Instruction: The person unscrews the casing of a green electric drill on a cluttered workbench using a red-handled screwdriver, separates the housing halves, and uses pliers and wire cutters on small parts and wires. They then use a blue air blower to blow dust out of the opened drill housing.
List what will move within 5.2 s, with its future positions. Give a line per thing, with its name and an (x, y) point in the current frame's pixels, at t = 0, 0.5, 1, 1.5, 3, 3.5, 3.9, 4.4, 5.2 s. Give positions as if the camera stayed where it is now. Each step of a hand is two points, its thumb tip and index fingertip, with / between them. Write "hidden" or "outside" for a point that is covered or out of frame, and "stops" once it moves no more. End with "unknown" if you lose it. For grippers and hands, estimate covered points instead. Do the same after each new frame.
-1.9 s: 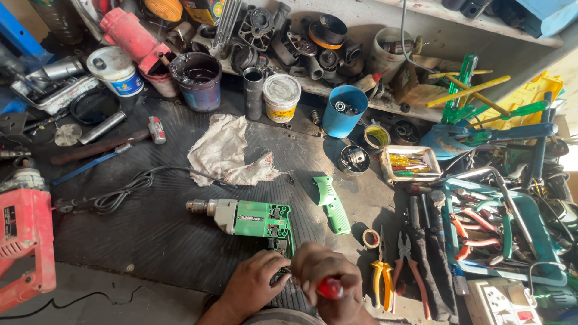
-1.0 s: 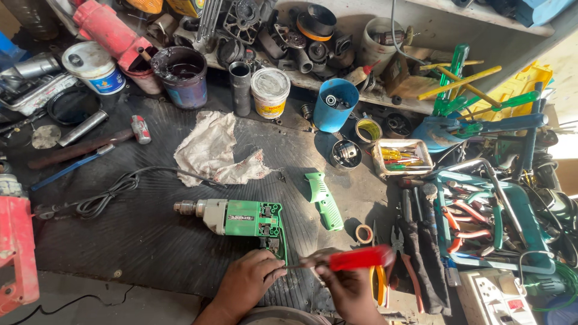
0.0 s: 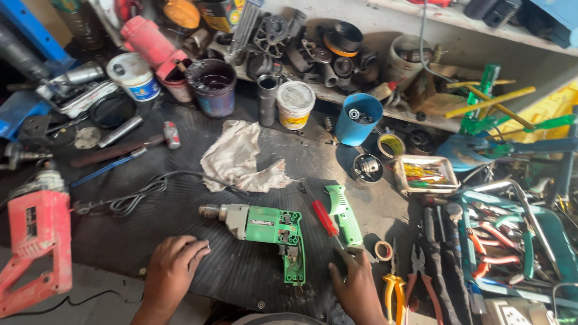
black power cord: (138, 196) (138, 196) (149, 182) (136, 188) outside outside (382, 309) (362, 305) outside
yellow-handled long-nose pliers: (394, 281) (394, 281) (394, 281) (394, 281) (395, 285) (389, 272) (330, 257) (280, 317) outside
small grey cord clamp: (207, 246) (185, 235) (165, 223) stops
left hand: (206, 252)/(202, 242) (160, 220)/(152, 209) (142, 191)/(123, 164) (96, 198)/(94, 180) (430, 297)/(401, 273) (425, 286)/(399, 271) (374, 310)/(384, 258) outside/(293, 305) outside
right hand: (333, 266)/(340, 247) (324, 252)/(335, 235) (298, 251)/(309, 235) (232, 284)/(238, 269) outside outside outside outside outside

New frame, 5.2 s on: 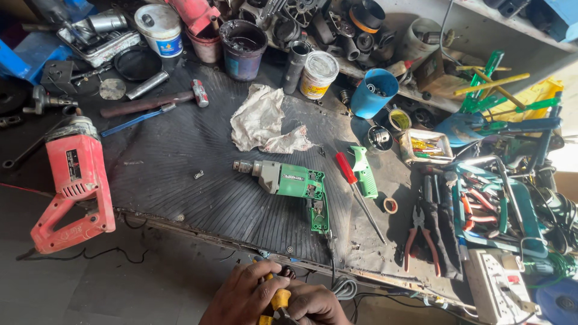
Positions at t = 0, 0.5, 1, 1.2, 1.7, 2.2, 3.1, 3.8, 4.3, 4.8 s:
black power cord: (343, 286) (321, 300) outside (312, 314) (264, 281) (267, 275) hidden (249, 309) (250, 321) (267, 280)
yellow-handled long-nose pliers: (279, 302) outside outside (240, 322) (232, 311) (235, 286) (235, 308) (218, 318) (224, 308) (234, 299)
left hand: (279, 301)/(280, 279) (261, 322)/(257, 312) outside outside (250, 322)/(252, 305) (238, 278)/(221, 249) (224, 295)/(223, 266) (203, 305)/(208, 281) (226, 309)/(219, 275) (257, 300)/(253, 279)
right hand: (296, 322)/(296, 322) outside outside outside (266, 293)/(269, 291) (282, 288)/(271, 299) (268, 315)/(276, 313) (254, 318)/(246, 323) outside/(250, 307) (240, 296)/(280, 293)

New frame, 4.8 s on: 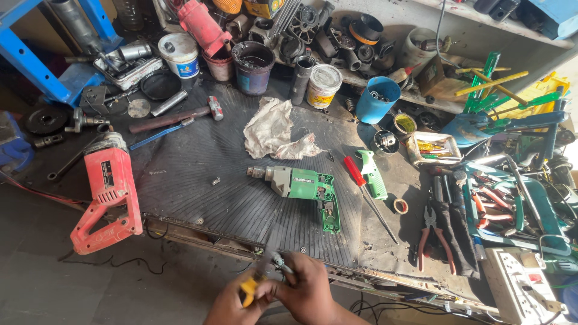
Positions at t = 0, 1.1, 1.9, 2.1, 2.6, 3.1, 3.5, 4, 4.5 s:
black power cord: (282, 266) hidden (374, 254) (356, 264) outside outside outside stops
yellow-handled long-nose pliers: (252, 284) (349, 240) (345, 251) (325, 262) outside outside outside outside outside
left hand: (273, 290)/(269, 271) (344, 233)/(339, 223) (346, 238)/(336, 231) (325, 251)/(314, 241) outside/(238, 310) outside outside outside outside
right hand: (257, 282)/(294, 279) (347, 234)/(338, 235) (386, 224)/(376, 221) (367, 236)/(357, 231) (298, 304)/(284, 296) outside outside outside outside

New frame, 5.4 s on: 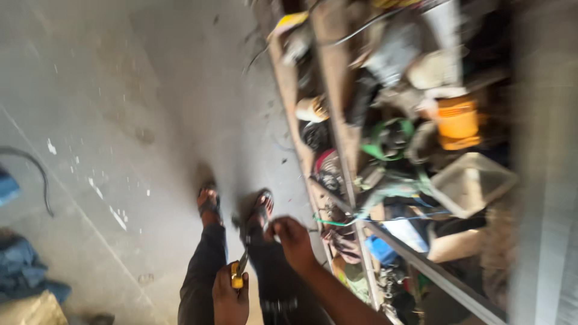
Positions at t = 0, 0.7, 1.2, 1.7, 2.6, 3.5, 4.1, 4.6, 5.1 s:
black power cord: (248, 226) hidden hidden (402, 301) (361, 314) (336, 298) (333, 324) (340, 324) (368, 307)
yellow-handled long-nose pliers: (238, 274) outside hidden hidden hidden hidden hidden hidden hidden
left hand: (250, 256)/(235, 241) outside unknown
right hand: (270, 215)/(265, 220) outside unknown

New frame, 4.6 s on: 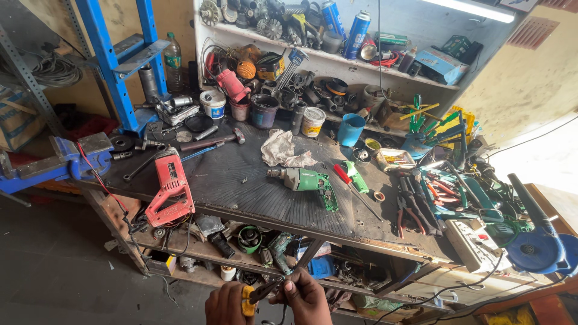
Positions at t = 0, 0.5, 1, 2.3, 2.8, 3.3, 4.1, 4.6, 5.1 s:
black power cord: (283, 312) (289, 299) (316, 298) (349, 279) (369, 252) (372, 244) (314, 237) (307, 236) (304, 239)
yellow-handled long-nose pliers: (250, 298) (276, 284) (297, 319) (322, 293) (342, 234) (330, 240) (313, 231) (311, 229) (289, 226)
left hand: (264, 287)/(251, 265) (288, 283)/(273, 271) outside/(300, 320) (326, 290)/(327, 272) (356, 234)/(355, 236) (343, 234)/(334, 239) (318, 234)/(312, 208) (327, 230)/(318, 210) (310, 224)/(306, 223)
right hand: (282, 271)/(283, 276) (294, 238)/(287, 234) (337, 242)/(337, 242) (375, 247)/(365, 251) (358, 260)/(353, 232) (368, 251)/(364, 239) (324, 244)/(322, 242) (315, 246)/(315, 248) (309, 252)/(310, 252)

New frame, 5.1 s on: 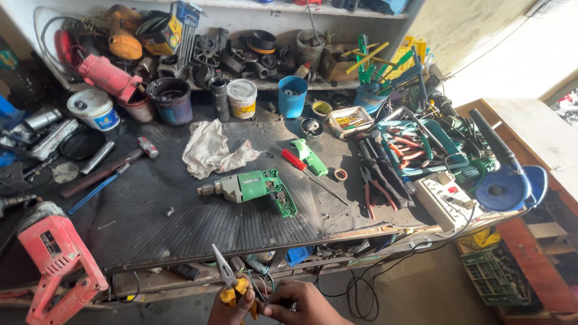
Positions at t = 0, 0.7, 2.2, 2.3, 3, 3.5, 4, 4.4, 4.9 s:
black power cord: (259, 293) (299, 258) (308, 240) (312, 241) (325, 246) (328, 248) (323, 244) (309, 239) (316, 246)
yellow-handled long-nose pliers: (234, 289) (260, 236) (283, 235) (281, 241) (290, 239) (291, 244) (264, 243) (274, 235) (291, 237)
left hand: (261, 278)/(256, 272) (278, 229)/(272, 229) (295, 229)/(285, 228) (292, 235)/(280, 235) (295, 251)/(277, 218) (291, 252)/(281, 225) (277, 230)/(271, 235) (286, 229)/(272, 218) (288, 247)/(282, 219)
right hand: (269, 313)/(271, 307) (301, 245)/(302, 245) (312, 226)/(309, 232) (313, 224)/(311, 231) (314, 234)/(313, 243) (316, 240)/(311, 243) (314, 233)/(314, 241) (315, 223)/(311, 229) (311, 233)/(304, 234)

